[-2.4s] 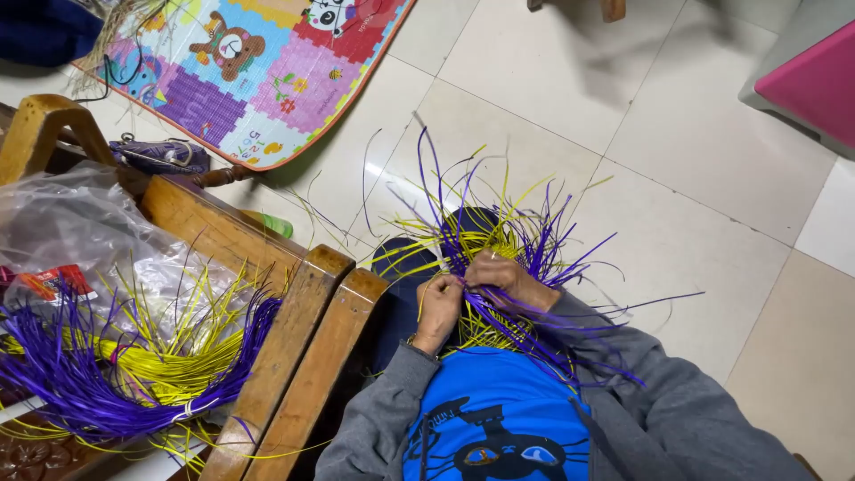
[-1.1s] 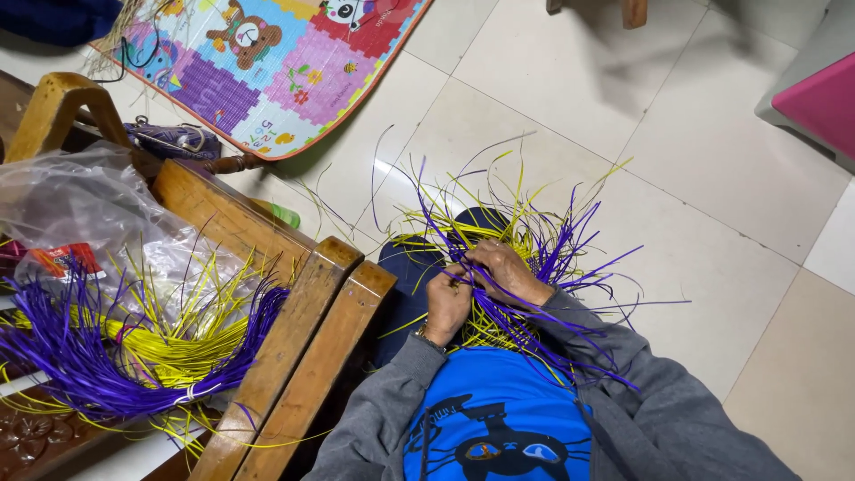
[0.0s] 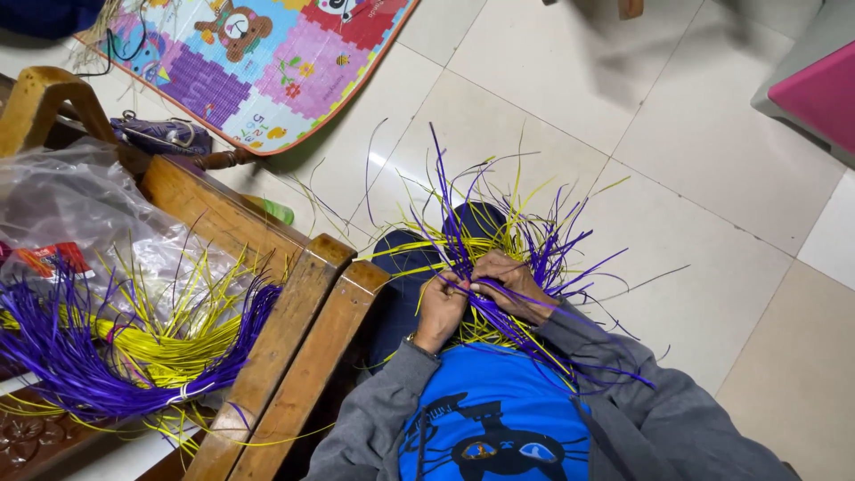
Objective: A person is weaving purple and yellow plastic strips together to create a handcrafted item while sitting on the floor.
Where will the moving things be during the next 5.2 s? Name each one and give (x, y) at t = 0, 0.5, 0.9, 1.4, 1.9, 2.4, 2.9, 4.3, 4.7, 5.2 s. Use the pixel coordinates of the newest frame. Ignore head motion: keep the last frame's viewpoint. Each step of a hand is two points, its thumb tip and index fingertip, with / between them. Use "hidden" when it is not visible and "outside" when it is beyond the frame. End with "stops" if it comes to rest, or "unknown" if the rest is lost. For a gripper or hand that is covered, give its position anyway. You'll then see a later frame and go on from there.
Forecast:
right hand: (471, 283)/(472, 281) (474, 286)/(470, 285) (482, 297)/(472, 289) (473, 289)/(471, 288) (470, 281)/(469, 281) (464, 275)/(464, 281) (469, 286)/(471, 291) (471, 271)/(468, 276) (469, 276)/(467, 276) (471, 278)/(466, 279)

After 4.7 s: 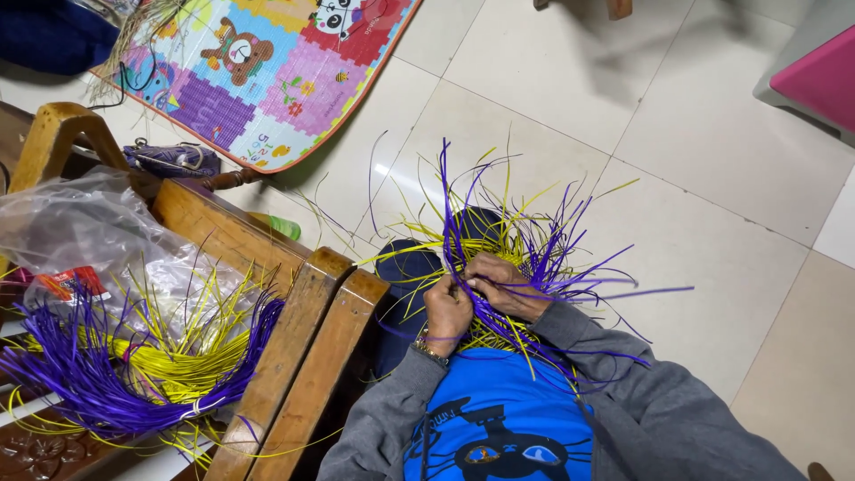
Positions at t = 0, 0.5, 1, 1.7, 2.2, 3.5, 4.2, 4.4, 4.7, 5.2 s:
right hand: (468, 279)/(466, 279) (469, 281)/(465, 282) (467, 279)/(460, 278) (467, 293)/(466, 295) (464, 271)/(463, 272) (473, 288)/(468, 289) (474, 278)/(469, 272) (474, 286)/(483, 291) (471, 274)/(467, 279) (476, 269)/(470, 274)

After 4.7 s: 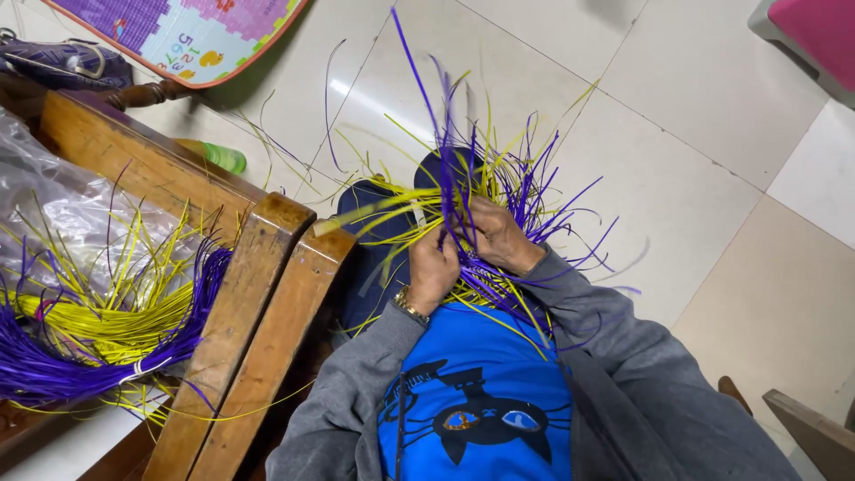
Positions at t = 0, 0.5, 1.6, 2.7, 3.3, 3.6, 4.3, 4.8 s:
left hand: (447, 237)/(456, 233) (450, 236)/(458, 238) (452, 230)/(451, 234) (456, 229)/(454, 240) (451, 234)/(458, 213) (448, 225)/(447, 235) (439, 227)/(444, 240) (449, 232)/(453, 234)
right hand: (457, 224)/(451, 228) (462, 218)/(454, 223) (453, 260)/(464, 225) (472, 230)/(458, 229) (464, 227)/(460, 224) (460, 230)/(456, 229) (468, 222)/(461, 214) (451, 220)/(449, 219)

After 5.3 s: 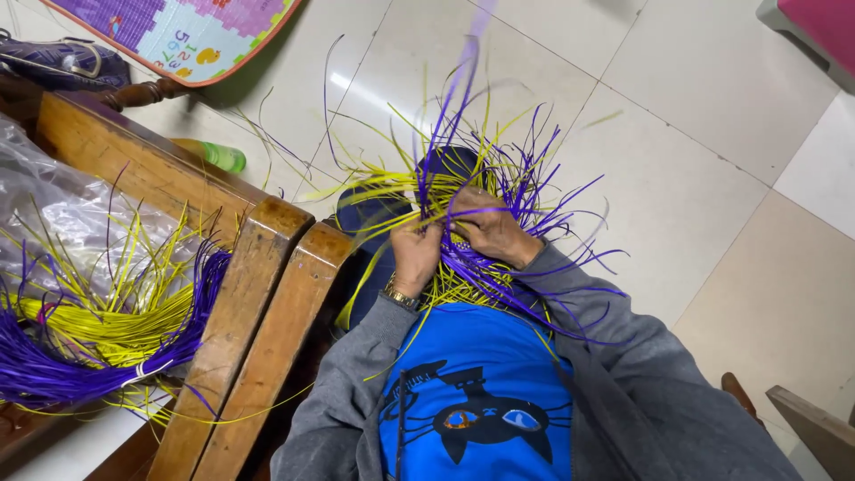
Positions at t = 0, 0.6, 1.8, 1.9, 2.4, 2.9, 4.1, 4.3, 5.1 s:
left hand: (437, 229)/(442, 225) (445, 223)/(449, 224) (443, 225)/(447, 237) (447, 226)/(449, 232) (447, 225)/(449, 235) (444, 221)/(449, 232) (450, 207)/(442, 222) (408, 193)/(425, 208) (433, 242)/(441, 243)
right hand: (445, 220)/(448, 224) (448, 209)/(449, 206) (464, 231)/(463, 237) (466, 215)/(464, 217) (460, 212)/(448, 207) (456, 220)/(447, 218) (454, 266)/(460, 259) (458, 264)/(464, 259) (441, 226)/(436, 218)

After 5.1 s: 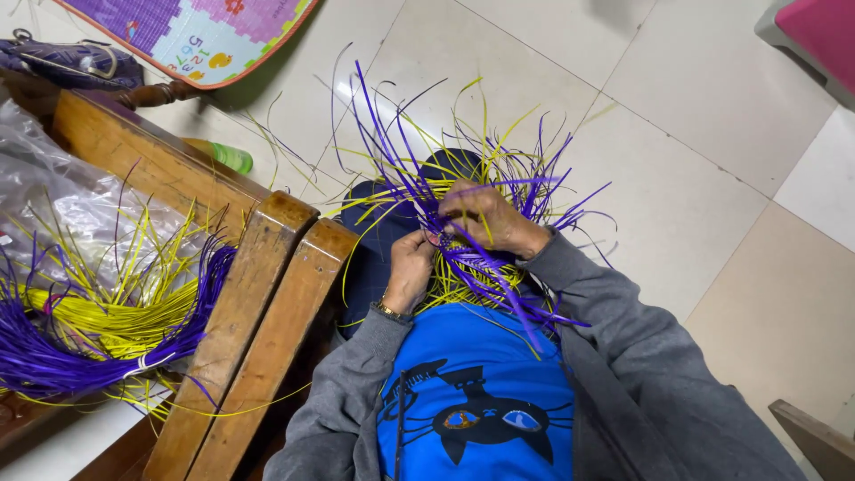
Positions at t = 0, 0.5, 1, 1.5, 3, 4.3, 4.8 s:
left hand: (437, 243)/(444, 243) (436, 241)/(444, 239) (444, 239)/(447, 241) (440, 243)/(450, 245) (449, 233)/(452, 241) (450, 230)/(455, 237) (459, 229)/(457, 225)
right hand: (445, 226)/(440, 218) (440, 223)/(442, 225) (437, 229)/(440, 230) (457, 242)/(453, 244) (463, 241)/(455, 243) (450, 255)/(457, 234) (455, 270)/(461, 217)

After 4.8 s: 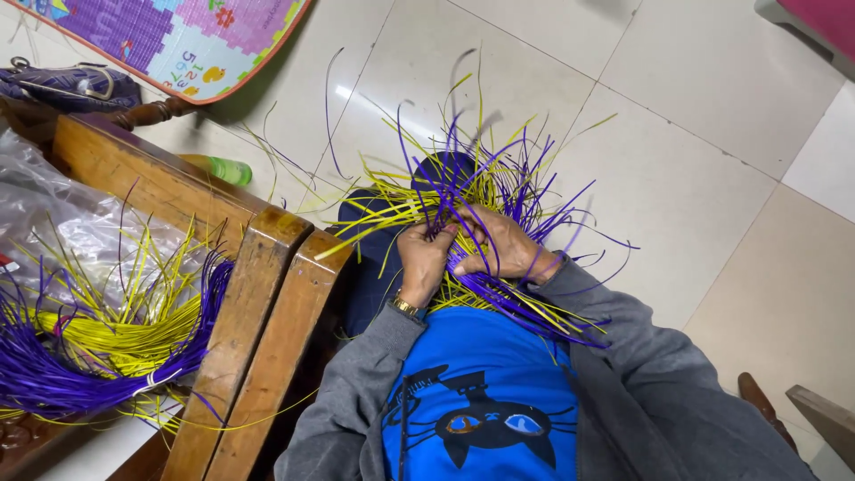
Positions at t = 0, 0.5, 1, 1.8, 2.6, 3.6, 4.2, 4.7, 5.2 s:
left hand: (455, 231)/(453, 227) (446, 231)/(452, 233) (458, 231)/(447, 238) (449, 236)/(445, 243) (448, 235)/(452, 244) (451, 233)/(446, 239) (456, 235)/(459, 235) (452, 230)/(448, 238) (453, 221)/(450, 218)
right hand: (451, 273)/(456, 218) (451, 250)/(455, 251) (443, 317)/(433, 300) (457, 215)/(454, 213) (463, 234)/(456, 223) (492, 281)/(483, 290) (456, 236)/(448, 224) (455, 241)/(448, 227) (453, 250)/(450, 243)

